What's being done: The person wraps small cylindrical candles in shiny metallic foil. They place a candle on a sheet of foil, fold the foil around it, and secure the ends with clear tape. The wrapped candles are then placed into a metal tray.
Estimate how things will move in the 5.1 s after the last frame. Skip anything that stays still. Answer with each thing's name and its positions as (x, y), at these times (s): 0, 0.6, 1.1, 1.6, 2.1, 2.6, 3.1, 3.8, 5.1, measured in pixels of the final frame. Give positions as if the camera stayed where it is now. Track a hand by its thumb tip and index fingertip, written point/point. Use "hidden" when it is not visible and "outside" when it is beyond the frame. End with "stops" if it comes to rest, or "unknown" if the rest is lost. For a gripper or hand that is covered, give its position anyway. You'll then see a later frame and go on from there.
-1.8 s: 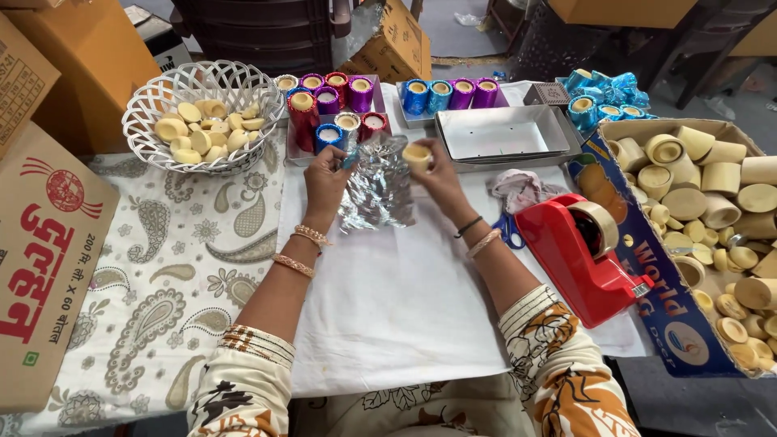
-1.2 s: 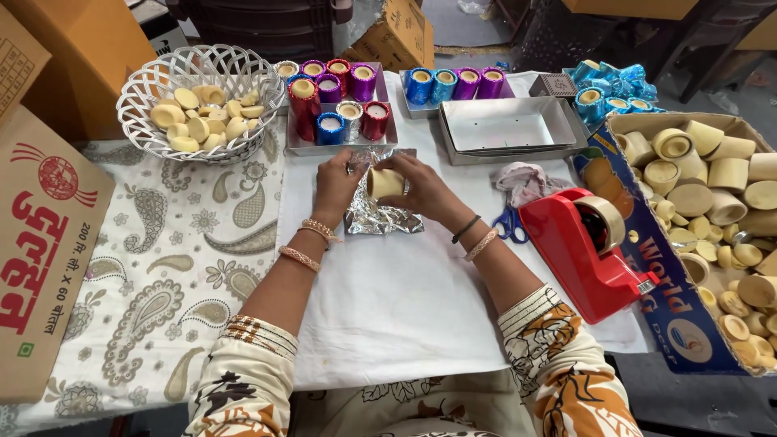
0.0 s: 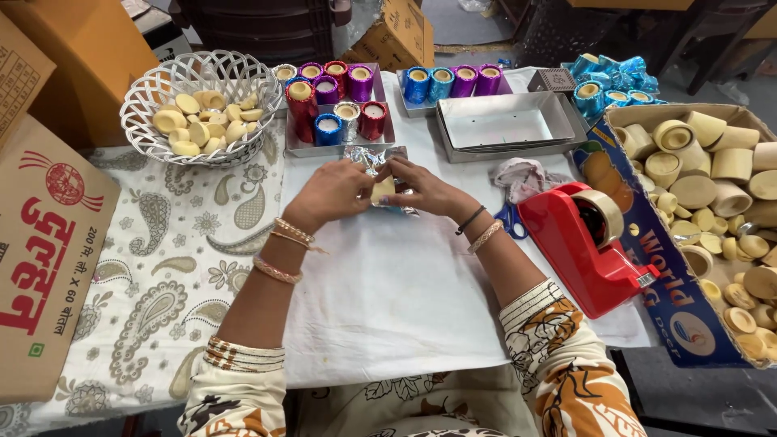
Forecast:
left hand: (366, 206)/(362, 203) (373, 205)/(367, 196) (370, 194)/(364, 187) (371, 189)/(374, 169) (370, 193)/(375, 182) (372, 193)/(373, 186) (378, 188)/(375, 183) (381, 188)/(377, 180) (380, 185)/(374, 176)
right hand: (382, 200)/(376, 180) (388, 206)/(378, 180) (387, 189)/(389, 177) (385, 185)/(391, 181) (384, 182)/(390, 175) (391, 189)/(391, 182) (391, 187)/(388, 179) (391, 183)/(384, 182) (386, 169)/(392, 166)

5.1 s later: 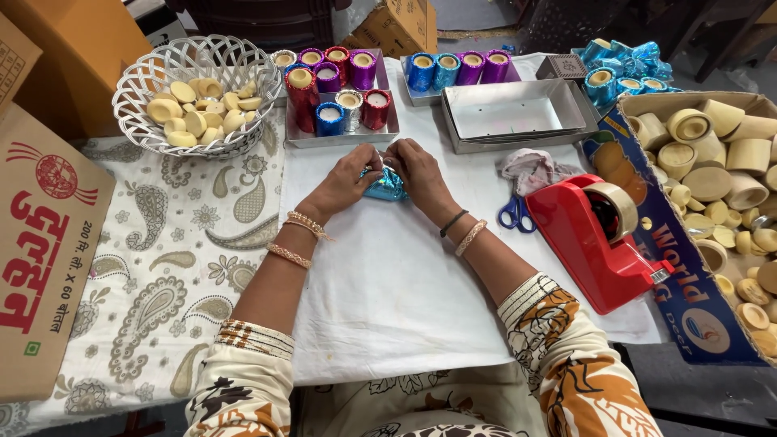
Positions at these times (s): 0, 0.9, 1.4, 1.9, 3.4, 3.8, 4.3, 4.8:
cream cylindrical candle: hidden hidden hidden hidden (390, 182) (394, 175) (392, 171) (392, 166)
blue and silver foil sheet: (385, 183) (388, 187) (396, 189) (393, 188) (408, 189) (403, 181) (394, 170) (397, 171)
left hand: (381, 174)/(375, 165) (387, 182)/(376, 152) (394, 192)/(383, 149) (391, 184)/(386, 167) (398, 192)/(394, 178) (393, 181)/(396, 166) (391, 176)/(390, 157) (391, 170)/(390, 164)
right hand: (387, 158)/(393, 155) (392, 164)/(387, 148) (434, 108)/(436, 108) (411, 139)/(415, 142) (407, 147)/(410, 149) (420, 147)/(427, 148) (435, 187)/(418, 179) (436, 184)/(433, 182)

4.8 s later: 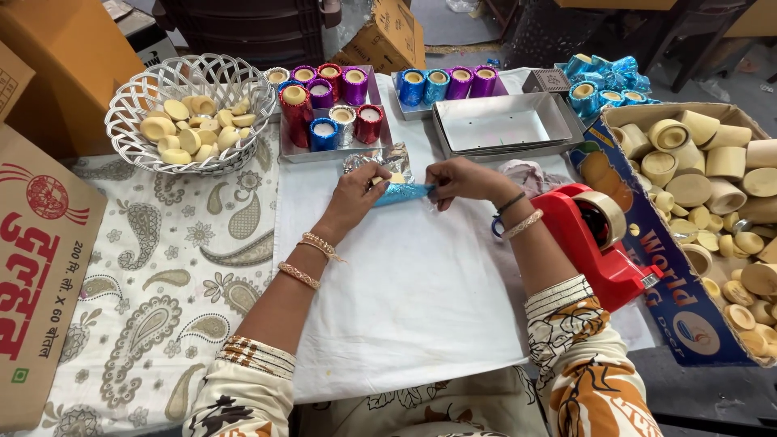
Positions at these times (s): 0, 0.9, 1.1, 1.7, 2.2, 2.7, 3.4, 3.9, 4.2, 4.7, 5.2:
left hand: (387, 184)/(386, 178) (382, 180)/(378, 179) (385, 185)/(372, 180) (383, 182)/(372, 182) (382, 182)/(370, 181) (380, 180)/(370, 181) (382, 181)/(372, 180) (384, 181)/(384, 177) stops
right hand: (432, 196)/(429, 194) (398, 181)/(397, 171) (399, 174)/(398, 166) (405, 154)/(409, 145) (390, 182)/(393, 172) (389, 190)/(387, 178) (393, 193)/(394, 176) (397, 195)/(402, 179) (390, 184)/(403, 179) (395, 185)/(400, 177) (397, 166)/(404, 145)

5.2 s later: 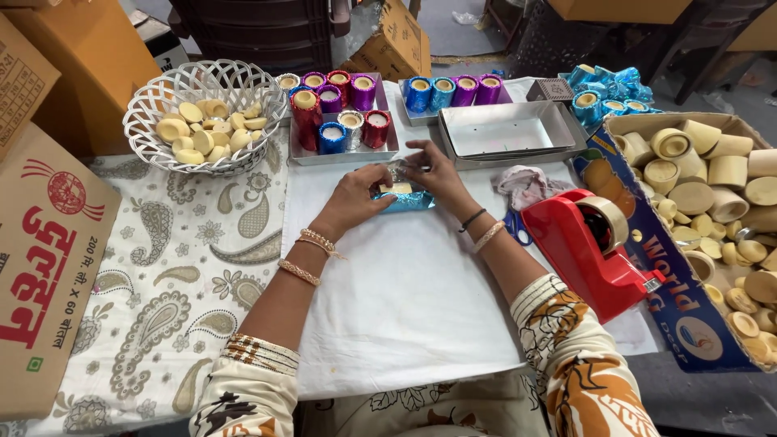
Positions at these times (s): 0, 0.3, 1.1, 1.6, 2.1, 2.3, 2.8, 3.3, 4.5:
left hand: (394, 198)/(387, 184) (393, 197)/(383, 185) (395, 204)/(378, 145) (399, 196)/(389, 174) (397, 207)/(392, 178) (400, 204)/(392, 177) (395, 190)/(385, 175) (395, 188)/(379, 185) (393, 197)/(393, 181)
right hand: (402, 169)/(409, 148) (405, 164)/(405, 168) (409, 172)/(407, 173) (412, 173)/(408, 173) (408, 202)/(401, 171) (412, 204)/(404, 171) (406, 177)/(404, 173) (405, 195)/(403, 189) (418, 191)/(419, 171)

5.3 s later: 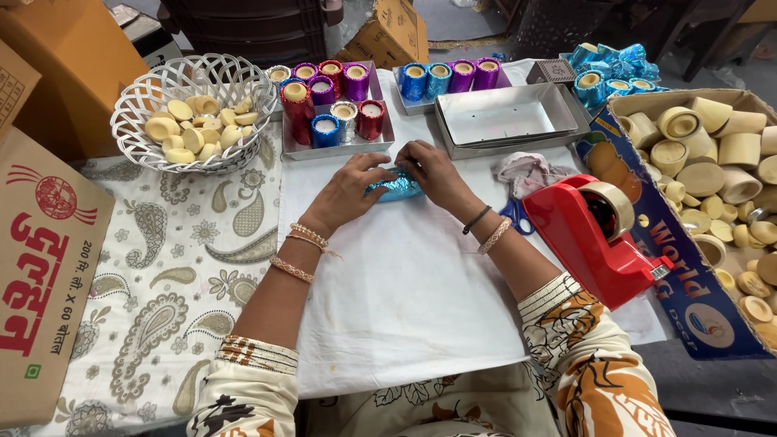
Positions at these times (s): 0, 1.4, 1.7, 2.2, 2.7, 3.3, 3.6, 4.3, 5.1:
small silver foil scrap: hidden hidden hidden hidden hidden hidden hidden (403, 168) (435, 166)
left hand: (387, 191)/(393, 179) (388, 192)/(387, 180) (389, 190)/(389, 164) (391, 189)/(387, 159) (391, 190)/(388, 162) (391, 192)/(390, 161) (393, 193)/(392, 163) (390, 193)/(398, 162) (390, 191)/(407, 171)
right hand: (403, 162)/(403, 160) (415, 151)/(416, 155) (413, 148)/(412, 150) (401, 159)/(402, 147) (399, 166)/(400, 164) (408, 169)/(401, 166) (407, 161)/(408, 158) (413, 163)/(412, 159) (433, 152)/(427, 147)

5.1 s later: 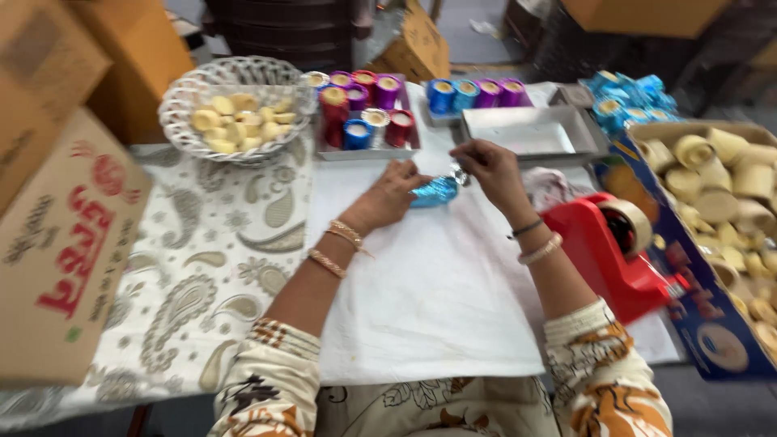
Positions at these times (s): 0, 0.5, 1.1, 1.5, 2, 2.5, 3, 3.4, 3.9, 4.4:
blue and silver foil sheet: (433, 192) (450, 183) (459, 185) (455, 184) (454, 186) stops
small silver foil scrap: (458, 174) (322, 170) outside outside outside (84, 145) (26, 112) outside outside outside
left hand: (412, 195)/(430, 177) (423, 191)/(435, 175) (422, 195)/(436, 173) (426, 199)/(444, 177) (438, 193)/(458, 172) (436, 193)/(454, 174) (438, 197)/(453, 177) stops
right hand: (457, 160)/(452, 155) (236, 151)/(234, 145) outside outside (10, 182)/outside (102, 112)/(70, 109) (32, 111)/(48, 98) outside outside outside

